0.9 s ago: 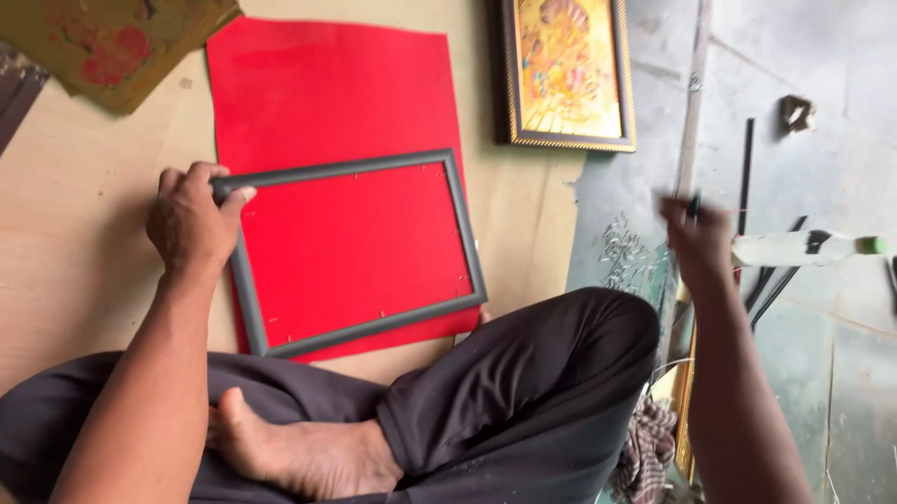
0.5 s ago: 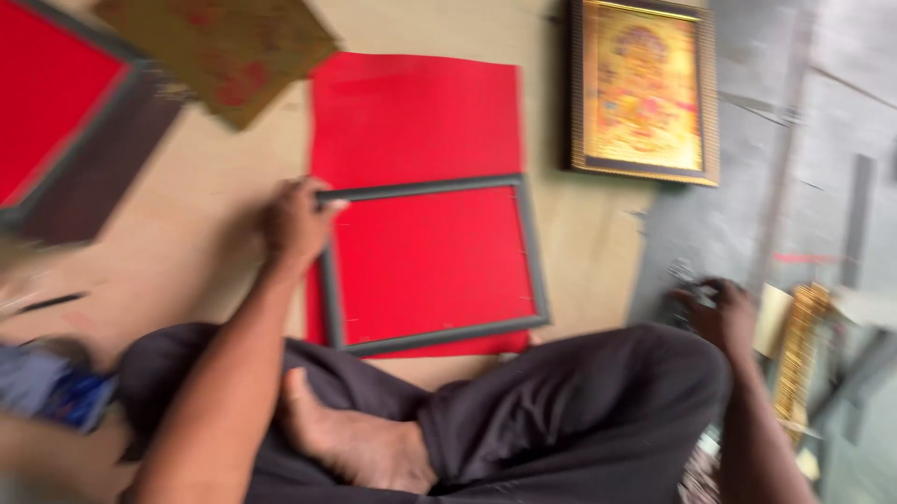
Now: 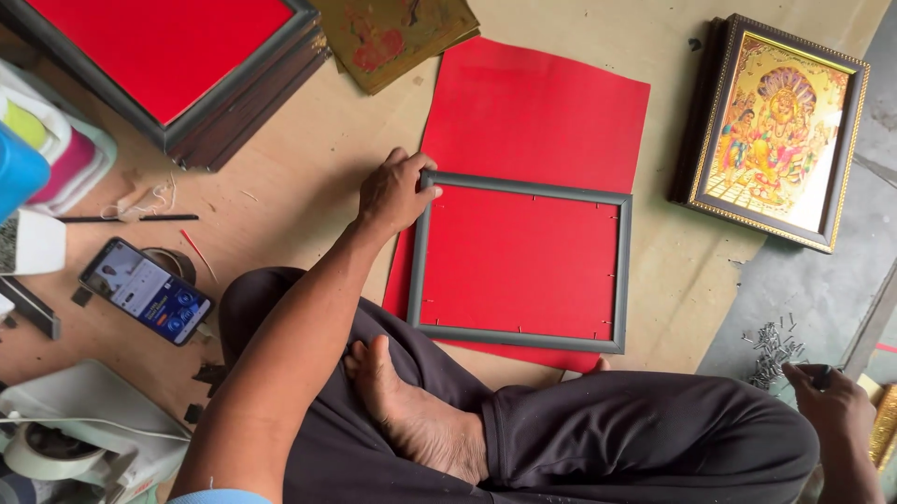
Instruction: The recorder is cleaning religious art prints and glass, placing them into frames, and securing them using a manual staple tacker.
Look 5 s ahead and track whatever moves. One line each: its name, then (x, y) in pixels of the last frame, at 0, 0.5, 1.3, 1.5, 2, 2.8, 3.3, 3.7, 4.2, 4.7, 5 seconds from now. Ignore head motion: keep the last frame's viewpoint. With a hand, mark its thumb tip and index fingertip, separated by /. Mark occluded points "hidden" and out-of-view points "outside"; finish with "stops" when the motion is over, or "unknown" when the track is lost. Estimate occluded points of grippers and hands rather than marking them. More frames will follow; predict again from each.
dark picture frame with red backing and gold print: (521, 263) (516, 262) (515, 263) (512, 266) (504, 261) (501, 256) (499, 257) (520, 255) (529, 265) (523, 263) (549, 288)
black-handled metal pincers: (817, 374) (836, 344) (480, 208) (464, 204) (489, 197) (482, 145) (452, 155) (460, 148) (480, 153) hidden hidden
left hand: (438, 194)/(428, 172) (440, 192)/(437, 173) (441, 190)/(440, 175) (440, 191)/(442, 176) (445, 201)/(441, 191) (445, 198)/(436, 173) (450, 186)/(437, 169) (452, 182)/(445, 164) (460, 176)/(455, 167) (459, 164)/(454, 154) (515, 181)/(511, 162)
right hand: (786, 367)/(796, 378) (800, 340)/(812, 351) (461, 214)/(471, 214) (450, 211)/(459, 209) (473, 202)/(473, 196) (497, 127)/(480, 101) (459, 170)/(471, 101) (455, 185)/(488, 101) (503, 156)/(509, 103) (690, 334)/(682, 325) (655, 312)/(641, 290)

